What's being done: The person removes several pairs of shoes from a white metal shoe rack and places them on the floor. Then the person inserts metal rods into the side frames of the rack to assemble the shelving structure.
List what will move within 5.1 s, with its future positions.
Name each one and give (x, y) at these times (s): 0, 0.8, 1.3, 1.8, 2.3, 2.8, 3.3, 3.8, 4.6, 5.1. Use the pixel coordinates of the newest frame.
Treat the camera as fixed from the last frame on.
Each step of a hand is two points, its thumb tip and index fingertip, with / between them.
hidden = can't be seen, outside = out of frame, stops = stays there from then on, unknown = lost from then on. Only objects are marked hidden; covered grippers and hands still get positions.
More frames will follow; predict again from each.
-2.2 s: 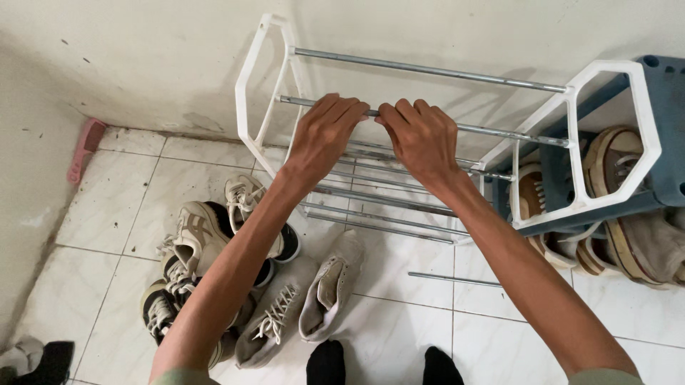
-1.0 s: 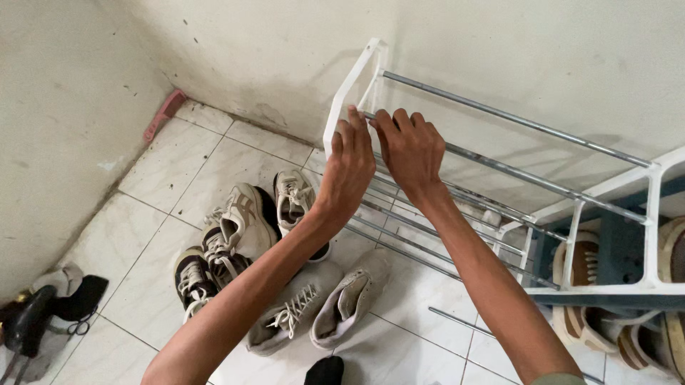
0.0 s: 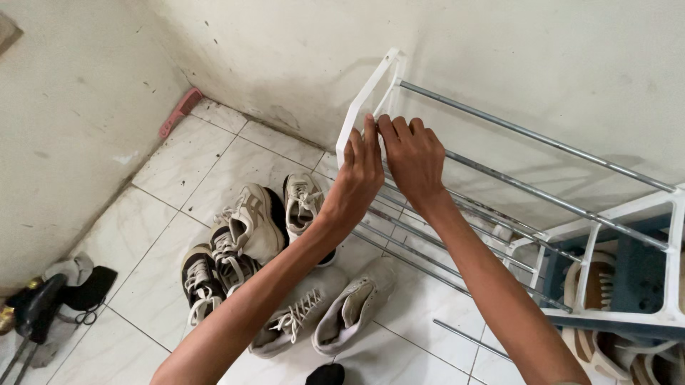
right hand: (384, 129)/(384, 124) (381, 126)/(383, 135) (377, 121)/(383, 140) (382, 130)/(381, 122) (378, 125)/(381, 127) (378, 123)/(377, 133) (380, 127)/(382, 125) stops

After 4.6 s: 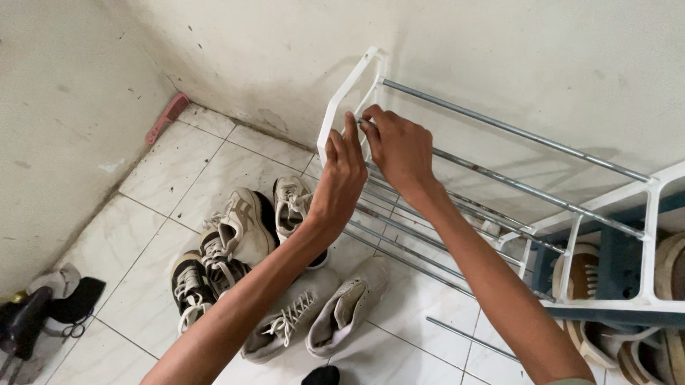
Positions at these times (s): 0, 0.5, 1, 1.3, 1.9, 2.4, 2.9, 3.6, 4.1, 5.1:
grey metal rod: (498, 178) (500, 178) (503, 178) (503, 174) (499, 181) (495, 172) (484, 166) (478, 163) (483, 186) (476, 181)
white shoe rack with metal rods: (479, 209) (480, 209) (484, 210) (483, 205) (480, 211) (478, 205) (470, 194) (470, 194) (476, 188) (474, 188)
left hand: (342, 165)/(347, 126) (338, 164)/(349, 127) (337, 169)/(342, 137) (343, 165)/(346, 129) (343, 169)/(348, 129) (336, 167)/(341, 134) (353, 166)/(362, 134) (534, 203)/(556, 178) (611, 219)/(635, 209) (616, 210)/(625, 205)
right hand: (363, 124)/(369, 123) (367, 128)/(366, 124) (361, 122)/(361, 124) (360, 123)/(368, 124) (364, 128)/(366, 126) (357, 124)/(359, 123) (383, 125)/(383, 124) (560, 213)/(580, 192) (602, 254)/(637, 221) (599, 246)/(636, 225)

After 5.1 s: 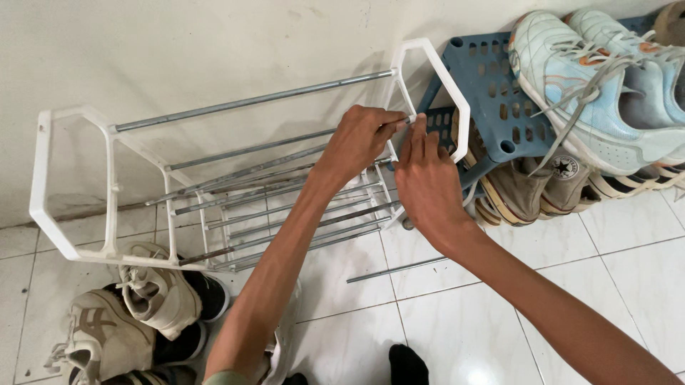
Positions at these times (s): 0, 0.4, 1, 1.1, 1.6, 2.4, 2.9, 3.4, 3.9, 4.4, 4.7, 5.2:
grey metal rod: (280, 163) (284, 165) (289, 168) (290, 165) (283, 164) (294, 166) (292, 164) (297, 165) (302, 166) (298, 164) (292, 166) (290, 166)
right hand: (405, 163)/(417, 132) (405, 159)/(415, 127) (412, 159)/(418, 124) (407, 159)/(419, 124) (418, 158)/(419, 120) (410, 158)/(422, 124) (408, 154)/(422, 123) (419, 156)/(423, 122) (415, 155)/(423, 121) (416, 153)/(422, 122) stops

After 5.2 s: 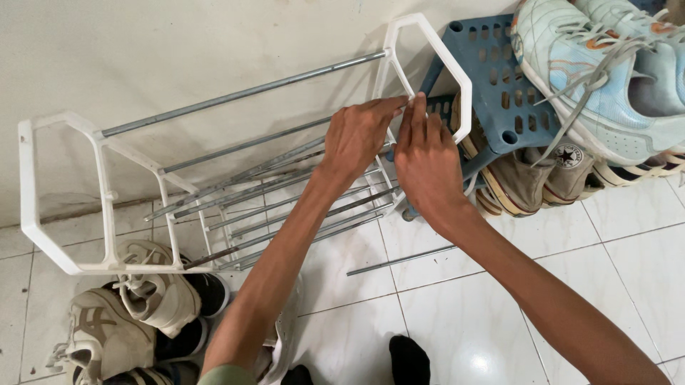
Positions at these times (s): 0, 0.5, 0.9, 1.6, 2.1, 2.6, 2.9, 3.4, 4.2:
grey metal rod: (278, 161) (290, 166) (281, 160) (283, 163) (294, 177) (304, 173) (316, 194) (425, 245) (469, 238)
white shoe rack with metal rods: (271, 169) (273, 167) (272, 169) (269, 170) (278, 166) (271, 185) stops
left hand: (396, 110)/(403, 100) (398, 109)/(406, 100) (399, 112)/(404, 101) (397, 112)/(401, 103) (400, 114)/(392, 117) (399, 155)/(396, 152) (379, 197)/(372, 197) (452, 253)/(456, 238) (445, 242)/(446, 239)
right hand: (415, 146)/(416, 109) (416, 147)/(417, 109) (414, 147)/(418, 110) (413, 147)/(417, 110) (400, 141)/(422, 109) (420, 164)/(412, 144) (472, 187)/(474, 176) (474, 246)/(471, 234) (497, 242)/(487, 231)

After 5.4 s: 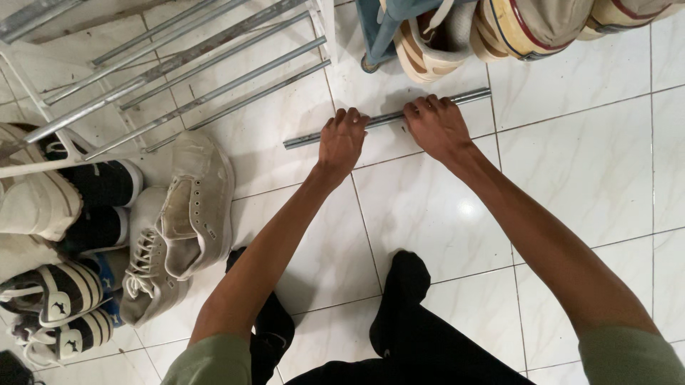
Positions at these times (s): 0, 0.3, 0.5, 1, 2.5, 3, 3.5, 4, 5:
grey metal rod: (386, 118) (385, 120) (396, 113) (438, 111) (412, 136) stops
grey metal rod: (387, 122) (386, 124) (397, 117) (438, 115) (412, 141) stops
white shoe rack with metal rods: (161, 75) (161, 75) (161, 75) (161, 75) (161, 75) (161, 75) (161, 75) (161, 75) (227, 7)
left hand: (361, 134)/(365, 122) (356, 136)/(359, 125) (326, 140)/(334, 131) (352, 141)/(362, 130) (282, 121)/(283, 97) (72, 98)/(62, 73) (69, 125)/outside (80, 128)/(19, 87) outside
right hand: (413, 122)/(416, 113) (419, 122)/(413, 115) (431, 121)/(421, 109) (393, 136)/(386, 129) (303, 111)/(301, 99) (112, 104)/(104, 95) (31, 85)/(24, 68) (66, 79)/(68, 73) outside

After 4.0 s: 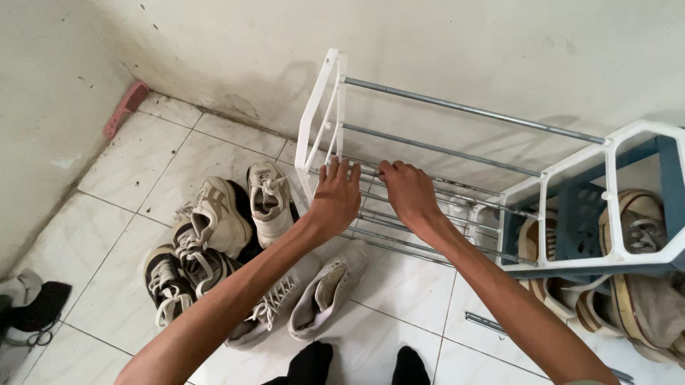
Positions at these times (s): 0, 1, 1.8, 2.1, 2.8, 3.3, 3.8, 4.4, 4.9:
grey metal rod: (474, 110) (484, 74) (496, 83) (499, 87) (488, 94) (505, 96) (502, 96) (525, 100) (525, 104)
white shoe rack with metal rods: (449, 190) (457, 172) (463, 174) (465, 177) (440, 178) (446, 178) (444, 177) (456, 180) (456, 181)
left hand: (356, 196)/(354, 164) (358, 115)/(352, 78) (346, 125)/(350, 74) (347, 121)/(351, 77) (440, 114)/(456, 98) (452, 113)/(462, 105) (464, 111)/(459, 106) (469, 118)/(467, 112) (476, 117)/(465, 114)
right hand: (385, 178)/(386, 176) (365, 81)/(365, 63) (367, 74)/(370, 78) (367, 74)/(369, 80) (461, 114)/(465, 103) (467, 114)/(466, 113) (465, 111)/(463, 119) (476, 116)/(481, 116) (478, 110)/(477, 124)

